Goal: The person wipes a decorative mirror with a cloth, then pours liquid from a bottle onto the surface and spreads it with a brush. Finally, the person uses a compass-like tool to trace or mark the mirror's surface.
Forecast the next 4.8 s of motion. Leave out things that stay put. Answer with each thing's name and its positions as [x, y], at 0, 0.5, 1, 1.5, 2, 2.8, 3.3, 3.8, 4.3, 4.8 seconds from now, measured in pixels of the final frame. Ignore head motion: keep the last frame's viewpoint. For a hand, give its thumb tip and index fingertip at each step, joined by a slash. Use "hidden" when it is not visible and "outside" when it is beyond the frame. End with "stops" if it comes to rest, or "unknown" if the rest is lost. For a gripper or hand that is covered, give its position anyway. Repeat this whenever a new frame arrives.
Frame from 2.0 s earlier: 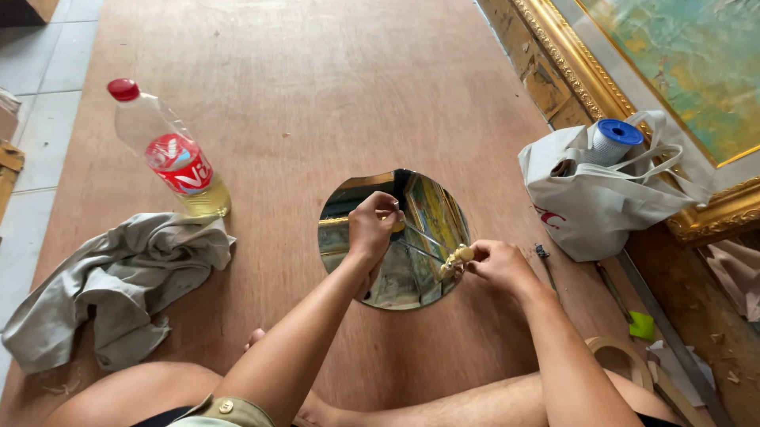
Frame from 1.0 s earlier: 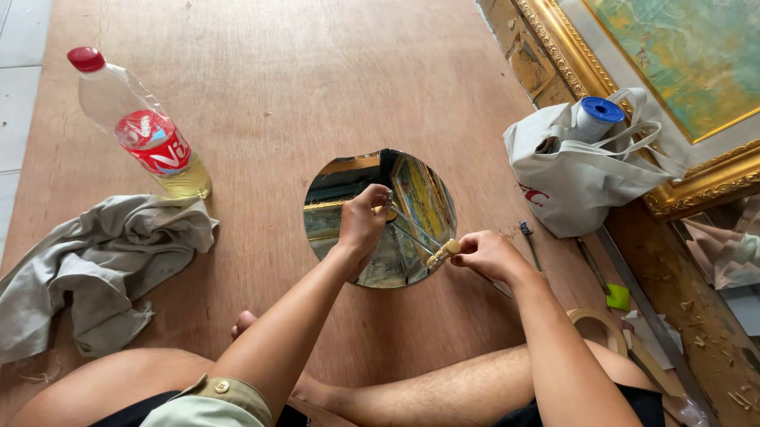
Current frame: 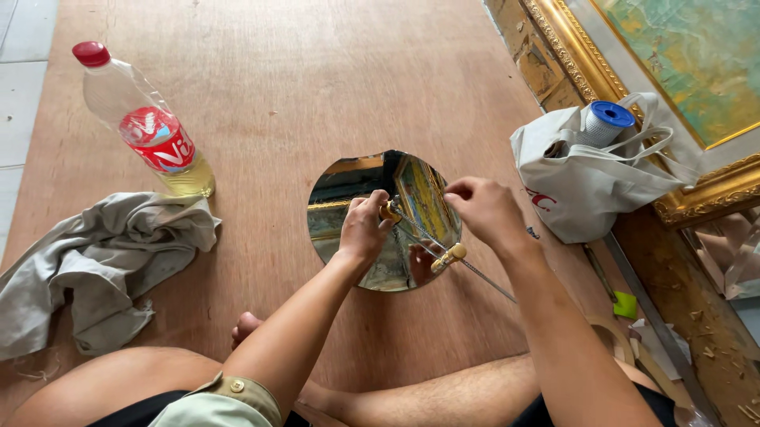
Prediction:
compass-style circle glass cutter with metal rod and yellow knobs: [438, 246] [436, 241] [437, 242] [441, 240] [441, 244] [365, 248] [361, 185] [361, 185] [359, 177] [381, 172]
left hand: [390, 225]/[386, 201] [391, 226]/[385, 203] [392, 224]/[384, 206] [387, 220]/[380, 186] [402, 179]/[416, 153] [304, 260]/[304, 259] [294, 247]/[288, 249] [312, 232]/[315, 223] [310, 215]/[316, 206] [308, 214]/[312, 205]
right hand: [448, 195]/[446, 190] [392, 193]/[388, 195] [392, 192]/[390, 197] [392, 185]/[399, 199] [459, 237]/[452, 237] [405, 251]/[397, 245] [415, 250]/[409, 249] [412, 209]/[407, 202] [370, 201]/[369, 198] [381, 181]/[381, 189]

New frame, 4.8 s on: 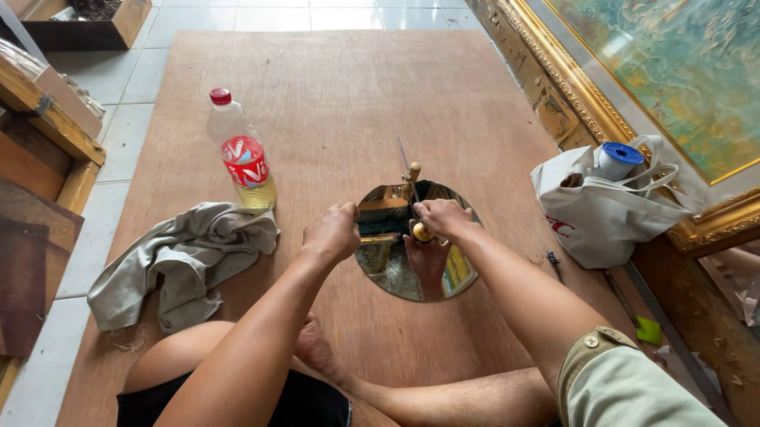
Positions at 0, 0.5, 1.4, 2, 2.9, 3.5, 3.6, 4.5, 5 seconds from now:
compass-style circle glass cutter with metal rod and yellow knobs: [416, 195] [417, 197] [397, 205] stops
left hand: [353, 226]/[356, 219] [358, 228]/[360, 222] [358, 224]/[358, 216] [364, 236]/[362, 224] stops
right hand: [416, 203]/[414, 211] [417, 205]/[418, 200] [411, 209]/[411, 202] [419, 217]/[417, 219] [417, 243]/[423, 230] [414, 250]/[422, 238] [414, 250]/[421, 238] [416, 214]/[416, 225] [409, 216]/[401, 211]

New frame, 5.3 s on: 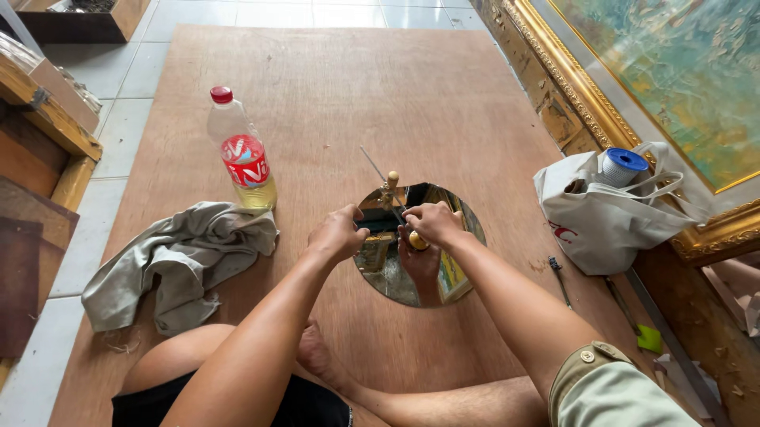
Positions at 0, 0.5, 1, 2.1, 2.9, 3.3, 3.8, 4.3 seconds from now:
compass-style circle glass cutter with metal rod and yellow knobs: [399, 203] [428, 200] [461, 236] [458, 270] [443, 279] [430, 282] [419, 280] [417, 273]
left hand: [367, 231]/[362, 218] [368, 232]/[363, 219] [366, 231]/[361, 218] [367, 253]/[364, 237] [368, 260]/[366, 246] [368, 265]/[367, 253] [379, 282]/[380, 264] [409, 307]/[421, 284]
right hand: [408, 216]/[403, 216] [429, 210]/[419, 212] [482, 212]/[469, 211] [503, 282]/[478, 266] [474, 291]/[448, 276] [459, 297]/[431, 279] [449, 285]/[434, 267] [427, 214]/[425, 211]

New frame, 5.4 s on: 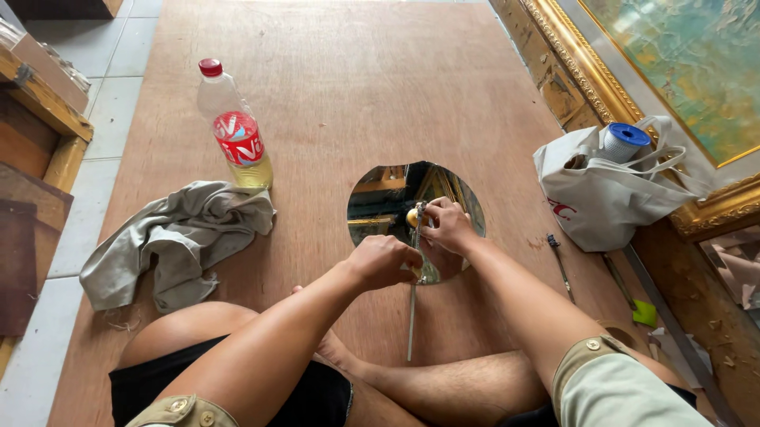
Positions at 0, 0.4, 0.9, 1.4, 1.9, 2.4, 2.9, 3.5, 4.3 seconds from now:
compass-style circle glass cutter with metal rod and yellow knobs: [417, 249] [416, 249] [416, 249] [415, 250] [416, 250] [397, 246] [436, 182] [465, 219] [433, 253]
left hand: [414, 280]/[416, 269] [414, 279]/[416, 269] [415, 279]/[416, 269] [413, 278]/[417, 268] [414, 279]/[419, 266] [390, 264]/[395, 251] [340, 213]/[347, 185] [348, 226]/[347, 196] [350, 227]/[351, 203]
right hand: [421, 229]/[422, 216] [418, 230]/[421, 213] [421, 196]/[417, 199] [415, 189]/[413, 203] [437, 212]/[435, 219] [455, 223]/[455, 224] [465, 216]/[464, 218] [505, 223]/[486, 207] [453, 254]/[433, 249]

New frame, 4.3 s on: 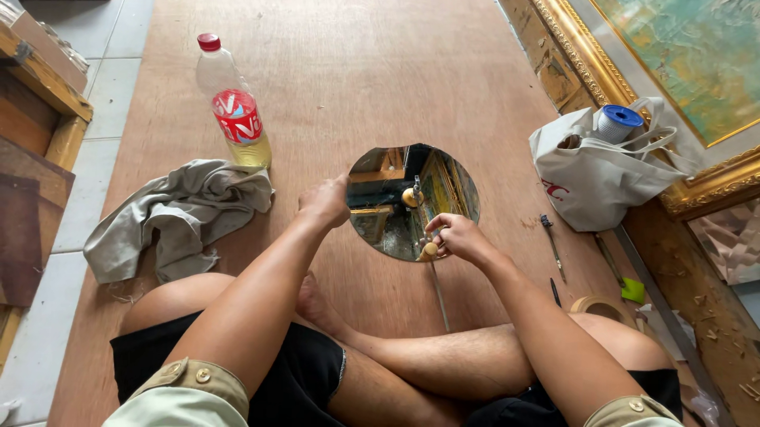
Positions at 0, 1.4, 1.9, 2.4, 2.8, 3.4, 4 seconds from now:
compass-style circle glass cutter with metal rod and yellow knobs: [426, 235] [395, 230] [375, 210] [369, 197] [396, 225] [419, 233] [416, 239]
left hand: [345, 209]/[346, 185] [382, 238]/[395, 236] [361, 213]/[368, 208] [344, 207]/[341, 177] [354, 231]/[354, 234] [395, 214]/[397, 194] [410, 211]/[402, 192]
right hand: [445, 236]/[426, 230] [426, 244]/[406, 230] [426, 241]/[407, 229] [434, 233]/[419, 225] [440, 227]/[428, 221] [417, 174]/[414, 170] [407, 182]/[406, 178]

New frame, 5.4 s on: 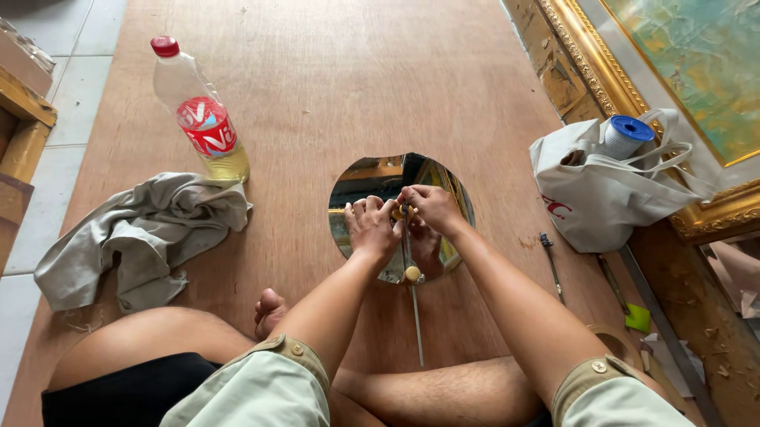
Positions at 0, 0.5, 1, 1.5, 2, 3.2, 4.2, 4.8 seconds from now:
compass-style circle glass cutter with metal rod and yellow knobs: [410, 255] [412, 251] [402, 255] [384, 177] [415, 171] [417, 166] [450, 243] [426, 257]
left hand: [404, 225]/[396, 209] [397, 234]/[394, 192] [316, 248]/[321, 233] [313, 225]/[325, 207] [330, 222]/[339, 194] [334, 230]/[336, 190] [327, 226]/[343, 199] [323, 229]/[344, 206]
right hand: [399, 188]/[399, 189] [412, 180]/[413, 187] [388, 253]/[400, 276] [399, 236]/[386, 246] [409, 232]/[401, 236] [436, 155]/[421, 157] [496, 237]/[472, 237] [460, 260]/[435, 257]

